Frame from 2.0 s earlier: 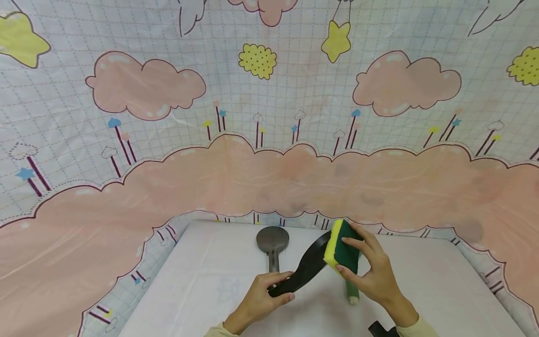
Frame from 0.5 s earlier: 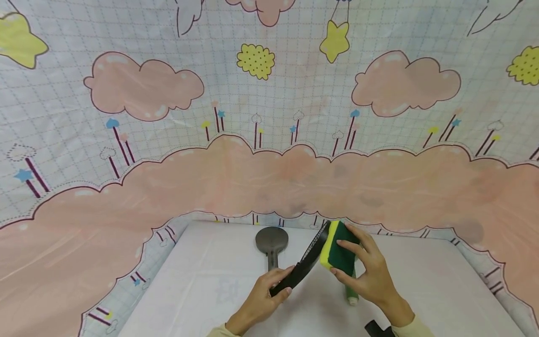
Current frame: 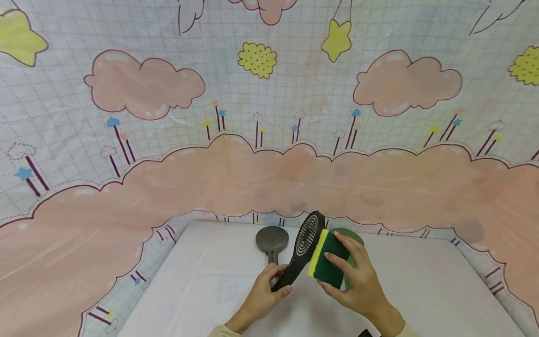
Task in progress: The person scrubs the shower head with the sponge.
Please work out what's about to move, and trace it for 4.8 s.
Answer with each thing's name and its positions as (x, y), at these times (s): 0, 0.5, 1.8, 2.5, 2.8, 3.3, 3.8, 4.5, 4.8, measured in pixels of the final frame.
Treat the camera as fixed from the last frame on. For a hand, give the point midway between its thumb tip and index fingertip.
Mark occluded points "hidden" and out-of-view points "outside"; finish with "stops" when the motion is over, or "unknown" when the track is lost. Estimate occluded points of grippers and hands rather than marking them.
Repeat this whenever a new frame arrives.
black shower head: (300, 256) (300, 259) (302, 252) (302, 241) (302, 239) (303, 233) (302, 233) (300, 233) (295, 234)
yellow and green sponge: (328, 257) (327, 254) (319, 252) (312, 268) (311, 271) (311, 264) (310, 266) (311, 265) (300, 275)
left hand: (286, 277) (288, 278) (290, 262) (292, 255) (290, 251) (291, 243) (290, 245) (289, 245) (285, 243)
right hand: (317, 268) (316, 264) (308, 261) (301, 278) (299, 280) (300, 273) (299, 275) (300, 275) (291, 284)

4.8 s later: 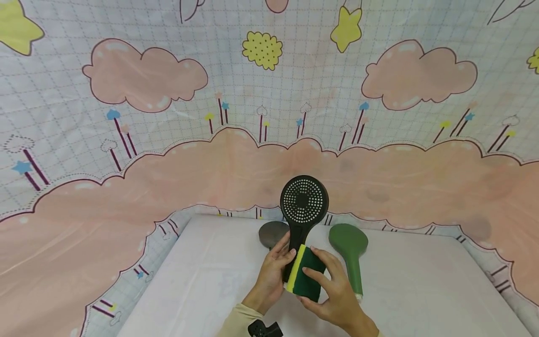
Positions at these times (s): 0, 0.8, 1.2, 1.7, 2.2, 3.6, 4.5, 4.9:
black shower head: (299, 230) (308, 235) (313, 240) (314, 241) (322, 246) (328, 259) (311, 238) (306, 235)
yellow and green sponge: (305, 272) (321, 261) (333, 254) (331, 256) (352, 245) (352, 244) (320, 263) (311, 271)
left hand: (289, 239) (298, 247) (302, 251) (302, 251) (307, 257) (316, 267) (298, 247) (294, 245)
right hand: (295, 282) (309, 271) (320, 263) (319, 264) (341, 251) (340, 250) (308, 272) (299, 281)

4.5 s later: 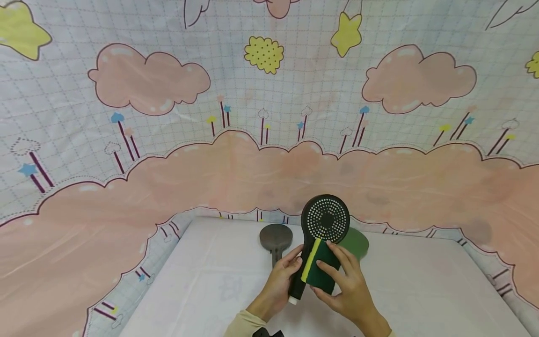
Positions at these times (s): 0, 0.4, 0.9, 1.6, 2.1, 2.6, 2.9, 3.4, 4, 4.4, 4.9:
black shower head: (312, 241) (307, 238) (309, 241) (301, 240) (312, 240) (309, 243) (310, 246) (313, 249) (311, 251) stops
yellow and green sponge: (321, 266) (312, 273) (315, 272) (309, 277) (318, 269) (341, 256) (355, 250) (363, 248) stops
left hand: (299, 250) (295, 248) (296, 250) (294, 248) (300, 254) (299, 253) (301, 253) (305, 254) (304, 256) (304, 259) (304, 261)
right hand: (309, 274) (300, 283) (301, 282) (297, 288) (306, 279) (328, 263) (343, 258) (351, 255) stops

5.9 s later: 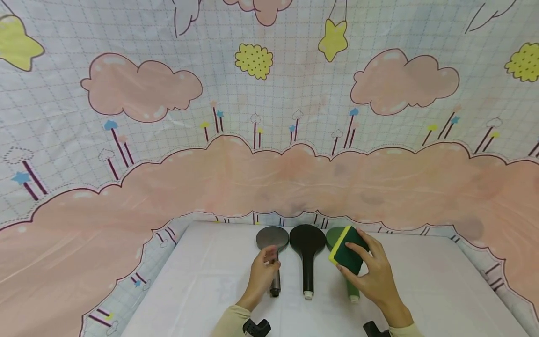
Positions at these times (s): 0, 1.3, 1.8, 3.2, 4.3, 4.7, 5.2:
grey shower head: (274, 253) (272, 253) (279, 244) (298, 245) (303, 250) stops
yellow and green sponge: (349, 251) (340, 254) (330, 255) (323, 247) (338, 239) (318, 250) (327, 243)
left hand: (272, 254) (267, 260) (273, 258) (290, 260) (292, 266) stops
right hand: (337, 256) (327, 261) (317, 262) (312, 254) (326, 244) (307, 257) (315, 250)

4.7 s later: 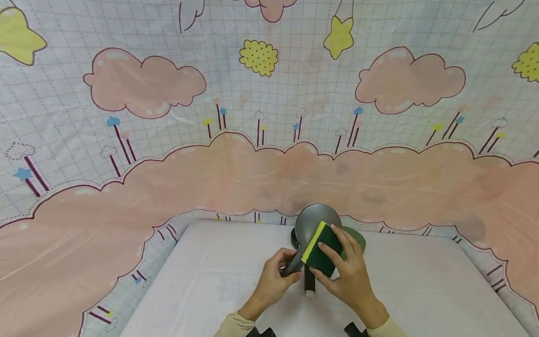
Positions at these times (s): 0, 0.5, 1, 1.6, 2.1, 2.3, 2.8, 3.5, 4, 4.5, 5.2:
grey shower head: (303, 248) (306, 250) (310, 253) (308, 256) (303, 246) (303, 246) (301, 246) (304, 251) (310, 254) (311, 255) (308, 248)
yellow and green sponge: (322, 249) (330, 242) (343, 234) (329, 239) (330, 243) (335, 241) (342, 235) (325, 241) (334, 236) (348, 228) (341, 236)
right hand: (310, 256) (319, 249) (333, 238) (317, 244) (318, 249) (323, 246) (331, 241) (315, 250) (323, 245) (337, 236) (329, 241)

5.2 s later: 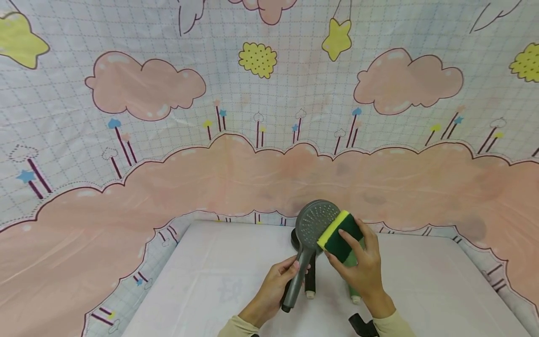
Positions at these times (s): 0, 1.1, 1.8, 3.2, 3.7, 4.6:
grey shower head: (307, 248) (301, 239) (296, 234) (295, 238) (295, 241) (303, 248)
yellow and green sponge: (340, 236) (314, 259) (303, 274) (304, 274) (305, 276) (323, 255)
left hand: (297, 258) (295, 248) (291, 245) (290, 244) (291, 247) (298, 253)
right hand: (329, 242) (302, 267) (290, 285) (291, 284) (291, 286) (310, 264)

